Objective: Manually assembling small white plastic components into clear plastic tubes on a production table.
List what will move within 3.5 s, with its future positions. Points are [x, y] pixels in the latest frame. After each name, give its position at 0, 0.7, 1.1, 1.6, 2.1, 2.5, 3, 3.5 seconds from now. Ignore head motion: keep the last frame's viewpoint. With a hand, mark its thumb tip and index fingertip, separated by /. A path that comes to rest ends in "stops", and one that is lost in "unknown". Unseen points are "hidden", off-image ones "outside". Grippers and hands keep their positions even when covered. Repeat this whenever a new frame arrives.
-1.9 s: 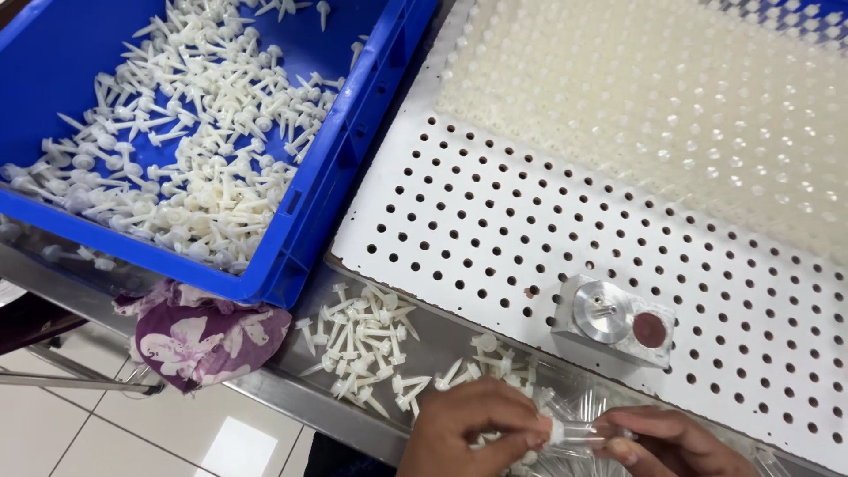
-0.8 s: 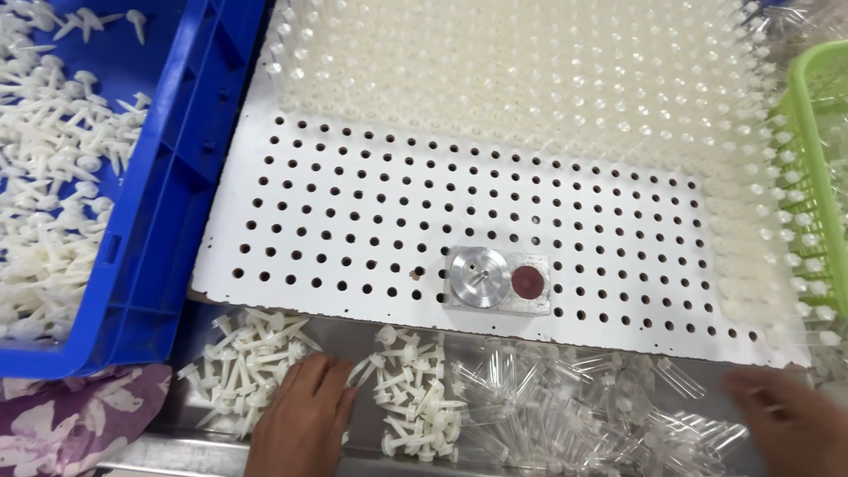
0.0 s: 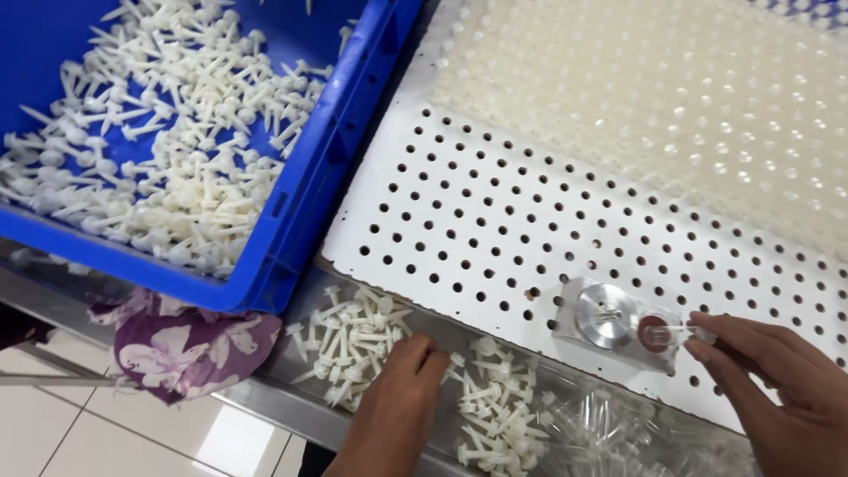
clear plastic tube: [678, 334] [583, 419] [571, 431] hidden hidden hidden hidden hidden
white plastic nozzle: hidden [508, 408] [537, 429] hidden hidden hidden hidden hidden
left hand: [428, 384]/[442, 359] [496, 409]/[506, 399] [530, 444]/[534, 430] [463, 365]/[459, 339] [445, 364]/[441, 337] [438, 375]/[442, 357] [437, 381]/[448, 369] [461, 385]/[466, 376]
right hand: [698, 351]/[703, 323] [621, 427]/[616, 400] [598, 422]/[592, 424] unknown

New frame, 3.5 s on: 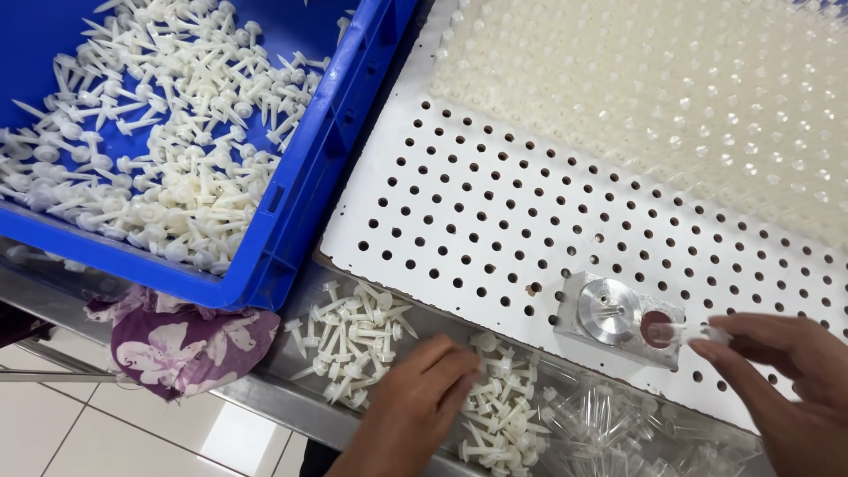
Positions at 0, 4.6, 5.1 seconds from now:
left hand: [461, 383]/[466, 374] [383, 309]/[377, 309] [377, 362]/[371, 337]

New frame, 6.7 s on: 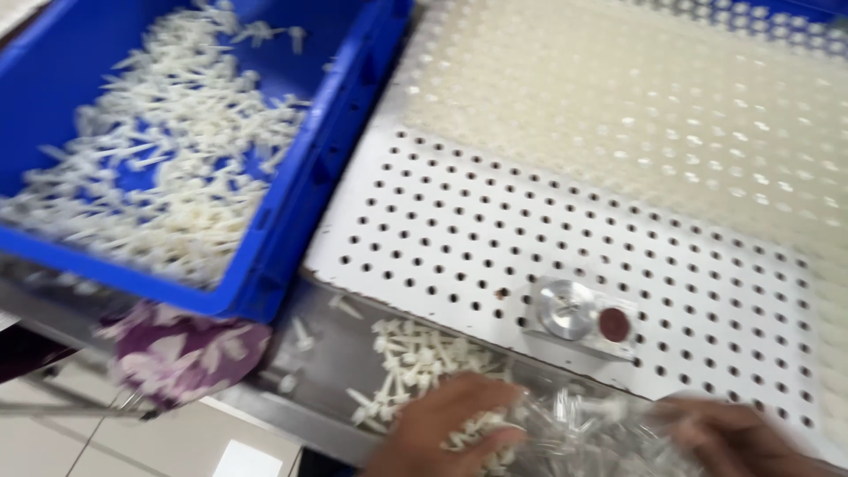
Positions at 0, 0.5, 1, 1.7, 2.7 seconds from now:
left hand: [493, 425]/[496, 397] [345, 397]/[345, 375] [328, 352]/[326, 338] [439, 410]/[438, 391] [457, 408]/[455, 391]

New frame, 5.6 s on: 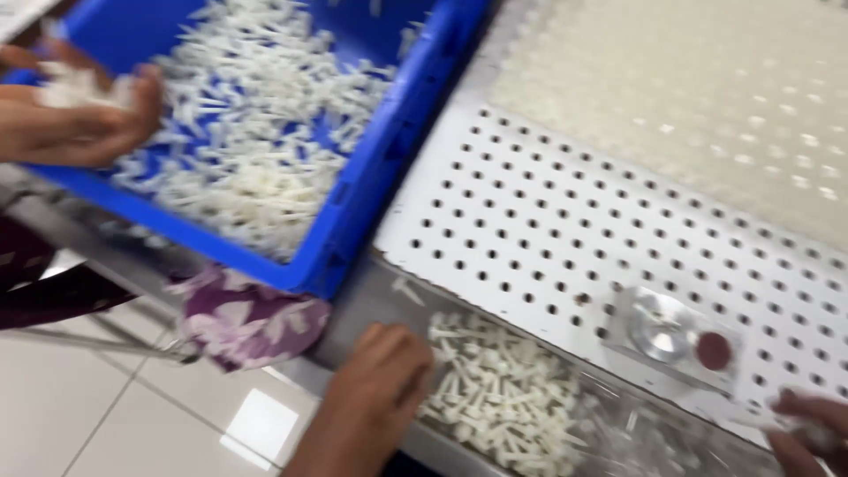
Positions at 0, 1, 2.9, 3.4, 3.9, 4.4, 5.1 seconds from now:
clear plastic tube: [771, 423] [719, 401] hidden hidden hidden hidden hidden
clear plastic tube: hidden hidden hidden hidden [732, 363] [608, 437] [794, 394]
white plastic nozzle: hidden hidden [432, 343] [438, 348] [449, 353] [550, 426] [745, 380]
left hand: [431, 384]/[429, 369] [519, 412]/[525, 401] [402, 355]/[427, 329] [426, 360]/[434, 337] [440, 361]/[441, 344] [536, 423]/[549, 417] [441, 365]/[449, 341]
right hand: [783, 401]/[790, 378] [739, 416]/[738, 398] [672, 383]/[677, 374] unknown

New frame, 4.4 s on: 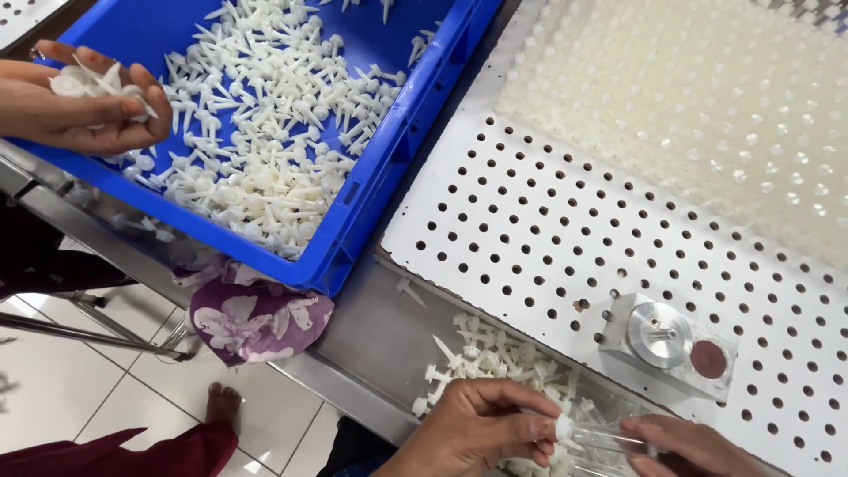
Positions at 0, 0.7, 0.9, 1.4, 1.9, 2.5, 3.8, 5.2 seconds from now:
clear plastic tube: [610, 439] [795, 400] hidden hidden hidden hidden hidden hidden
white plastic nozzle: [554, 424] [747, 385] hidden hidden hidden hidden hidden hidden
clear plastic tube: hidden hidden hidden hidden [741, 412] [722, 361] [806, 415] hidden
white plastic nozzle: [409, 290] [409, 290] [420, 293] [429, 314] [426, 323] [425, 323] [765, 399] hidden
left hand: [539, 420]/[553, 415] [444, 361]/[453, 337] [405, 328]/[405, 294] [407, 322]/[407, 304] [412, 332]/[411, 316] [418, 337]/[416, 317] [523, 470]/[539, 427] [396, 354]/[419, 327]
right hand: [642, 459]/[640, 428] [838, 427]/[826, 420] outside [807, 476]/[813, 438] [735, 434]/[750, 409] [740, 377]/[758, 358] outside/[839, 441] [780, 406]/[794, 390]

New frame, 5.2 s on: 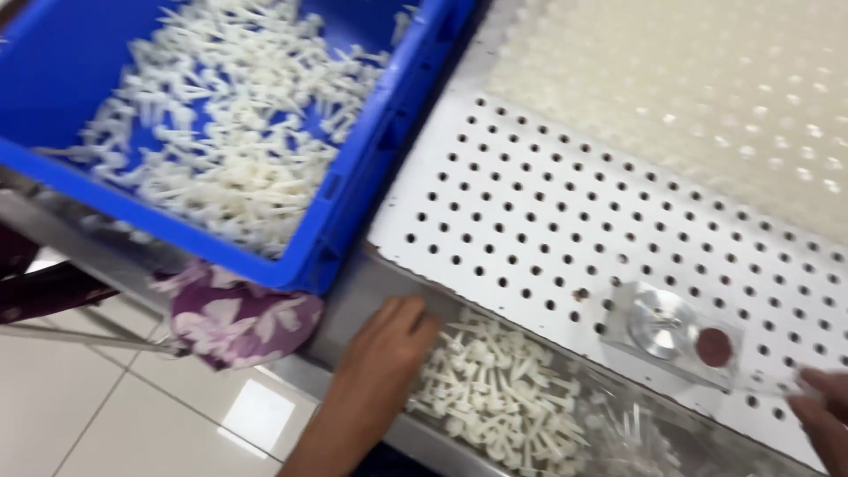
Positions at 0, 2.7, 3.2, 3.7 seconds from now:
left hand: [409, 357]/[432, 329] [418, 330]/[431, 299] [425, 340]/[444, 319] [400, 332]/[401, 326]

